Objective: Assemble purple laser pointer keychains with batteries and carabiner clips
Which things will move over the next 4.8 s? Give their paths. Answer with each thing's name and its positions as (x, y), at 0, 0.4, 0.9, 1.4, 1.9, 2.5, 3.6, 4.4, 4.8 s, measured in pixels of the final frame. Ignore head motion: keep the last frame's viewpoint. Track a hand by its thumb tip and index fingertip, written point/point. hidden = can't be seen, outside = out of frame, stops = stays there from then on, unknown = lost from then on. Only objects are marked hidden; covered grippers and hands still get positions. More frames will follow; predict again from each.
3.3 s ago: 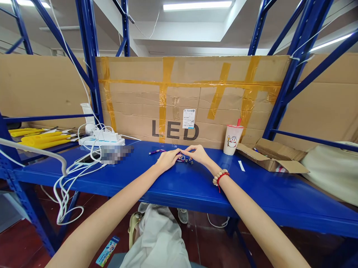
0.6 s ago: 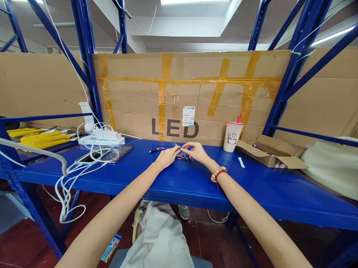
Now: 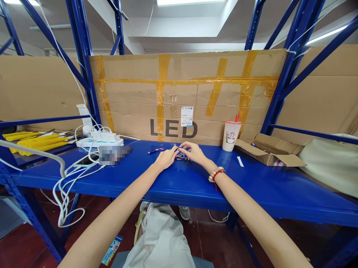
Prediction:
right hand: (179, 149)/(179, 148) (179, 149)/(180, 150) (179, 151)/(182, 153) (178, 150)/(181, 153) (179, 149)/(180, 149) (181, 151)/(182, 149) (181, 154)/(184, 154) stops

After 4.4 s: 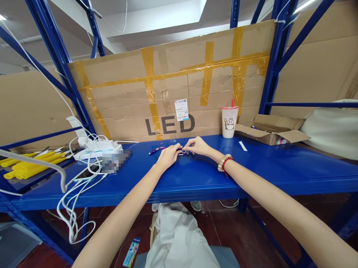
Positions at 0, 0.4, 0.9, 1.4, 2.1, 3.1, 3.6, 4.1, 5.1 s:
right hand: (181, 149)/(184, 150) (179, 147)/(186, 151) (179, 142)/(185, 149) (188, 141)/(190, 142) (183, 147)/(183, 145) (189, 147)/(191, 147) stops

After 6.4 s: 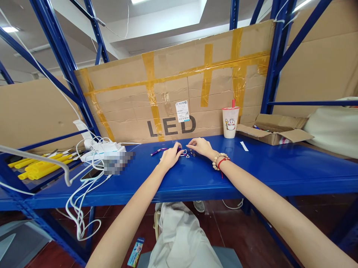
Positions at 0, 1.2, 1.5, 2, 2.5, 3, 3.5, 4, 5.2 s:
purple laser pointer: (179, 148) (180, 150) (181, 150) (180, 148) (181, 147) (179, 146) (179, 146) (182, 152) (177, 156)
left hand: (183, 150)/(181, 148) (184, 152)/(182, 150) (183, 151)/(182, 150) (181, 149)/(181, 150) (182, 149)/(183, 147) (178, 148)/(179, 148) (179, 146)/(182, 149) (182, 153)/(184, 157) (179, 156)/(182, 158)
right hand: (186, 145)/(190, 146) (187, 145)/(189, 144) (181, 146)/(183, 146) (181, 147)/(182, 147) (181, 146)/(183, 148) (179, 145)/(181, 146) (183, 148)/(179, 146) (184, 149)/(185, 151) (178, 152)/(182, 156)

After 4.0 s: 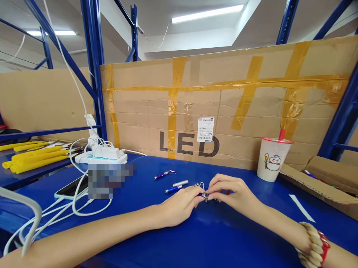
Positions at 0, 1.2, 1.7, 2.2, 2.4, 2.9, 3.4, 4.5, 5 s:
purple laser pointer: (201, 195) (192, 196) (191, 193) (183, 187) (182, 181) (181, 183) (180, 184) (184, 193) (187, 197)
purple carabiner clip: hidden (197, 186) (197, 186) (197, 186) (197, 186) (197, 189) (198, 184) (198, 197) (197, 195)
left hand: (202, 197)/(204, 204) (194, 197)/(198, 201) (196, 196)/(201, 197) (193, 185)/(192, 184) (190, 180)/(187, 179) (187, 173)/(188, 179) (193, 182)/(183, 188) (194, 194)/(189, 196) (196, 197)/(190, 200)
right hand: (208, 195)/(206, 196) (195, 193)/(200, 199) (198, 192)/(200, 193) (201, 191)/(198, 188) (201, 198)/(196, 180) (201, 196)/(194, 195) (200, 190)/(199, 193) (198, 203)/(195, 204) (199, 200)/(199, 210)

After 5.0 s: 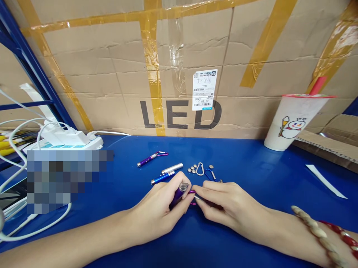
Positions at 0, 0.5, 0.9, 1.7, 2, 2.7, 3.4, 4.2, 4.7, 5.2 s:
purple laser pointer: (178, 194) (184, 194) (189, 196) (186, 194) (186, 194) (184, 189) (192, 196) (185, 190) (180, 179) (187, 189)
purple carabiner clip: (195, 198) (201, 180) (199, 185) (198, 181) (197, 181) (201, 183) (201, 200) (202, 207) (189, 186) (198, 201)
left hand: (192, 194)/(184, 198) (193, 193)/(188, 204) (198, 198)/(188, 204) (197, 194)/(188, 201) (197, 194)/(188, 200) (194, 188)/(200, 190) (193, 197)/(199, 204) (191, 190)/(198, 188) (187, 176)/(191, 186) (190, 189)/(194, 198)
right hand: (197, 201)/(197, 207) (205, 181)/(198, 187) (206, 189)/(194, 186) (203, 185)/(192, 187) (203, 184)/(189, 182) (200, 191)/(191, 178) (196, 193)/(201, 193) (195, 195)/(196, 190) (199, 178)/(195, 172) (195, 189)/(195, 186)

